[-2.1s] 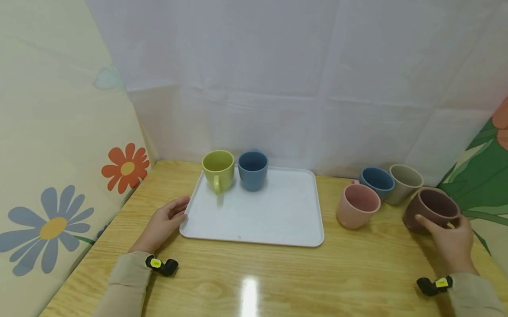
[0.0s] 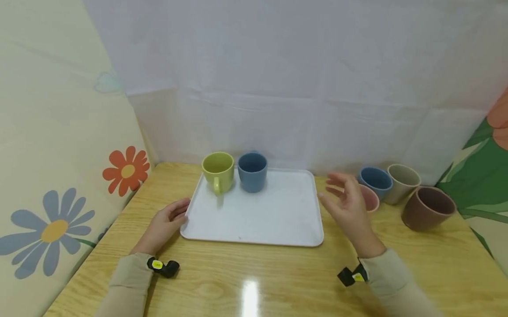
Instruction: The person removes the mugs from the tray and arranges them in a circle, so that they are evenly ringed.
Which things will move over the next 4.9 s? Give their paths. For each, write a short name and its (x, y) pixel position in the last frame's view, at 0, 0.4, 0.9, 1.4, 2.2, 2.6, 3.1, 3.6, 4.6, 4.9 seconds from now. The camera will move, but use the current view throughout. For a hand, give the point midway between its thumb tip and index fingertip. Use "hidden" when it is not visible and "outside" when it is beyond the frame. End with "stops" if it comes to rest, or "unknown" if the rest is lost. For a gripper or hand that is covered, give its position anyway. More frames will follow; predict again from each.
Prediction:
blue mug: (252, 171) (252, 171) (252, 171) (253, 172) (254, 173) (254, 176) (256, 181) (266, 187) (330, 187) (369, 190)
right hand: (307, 185) (271, 180) (249, 175) (240, 169) (239, 171) (239, 174) (241, 178) (252, 183) (314, 187) (353, 191)

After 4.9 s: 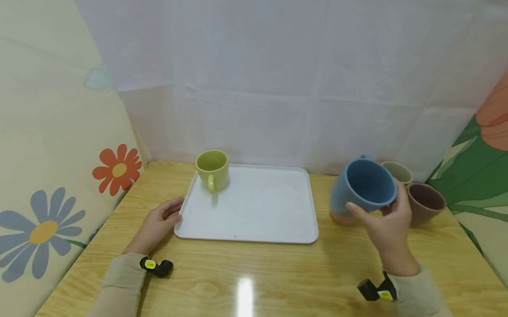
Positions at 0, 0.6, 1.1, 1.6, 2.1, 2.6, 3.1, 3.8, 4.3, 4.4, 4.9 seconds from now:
blue mug: (364, 188) (408, 207) (397, 219) (386, 231) (381, 232) stops
right hand: (347, 188) (389, 204) (379, 215) (368, 229) (364, 230) (363, 229) (372, 207) (280, 185) (229, 185) (221, 185) (198, 187)

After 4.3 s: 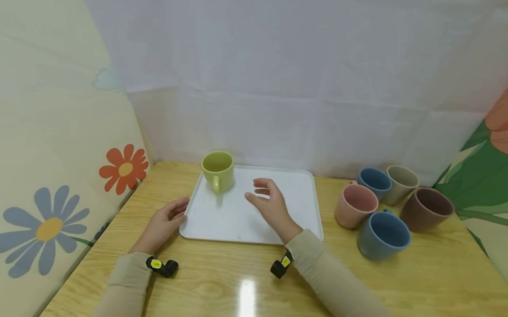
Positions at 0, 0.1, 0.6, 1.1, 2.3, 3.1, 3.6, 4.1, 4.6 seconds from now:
yellow-green mug: (218, 171) (218, 171) (218, 171) (218, 171) (226, 183) (264, 182) (287, 184) (318, 182) (366, 186)
right hand: (234, 186) (226, 186) (204, 188) (199, 189) (219, 191) (260, 192) (286, 197) (326, 199) (378, 209)

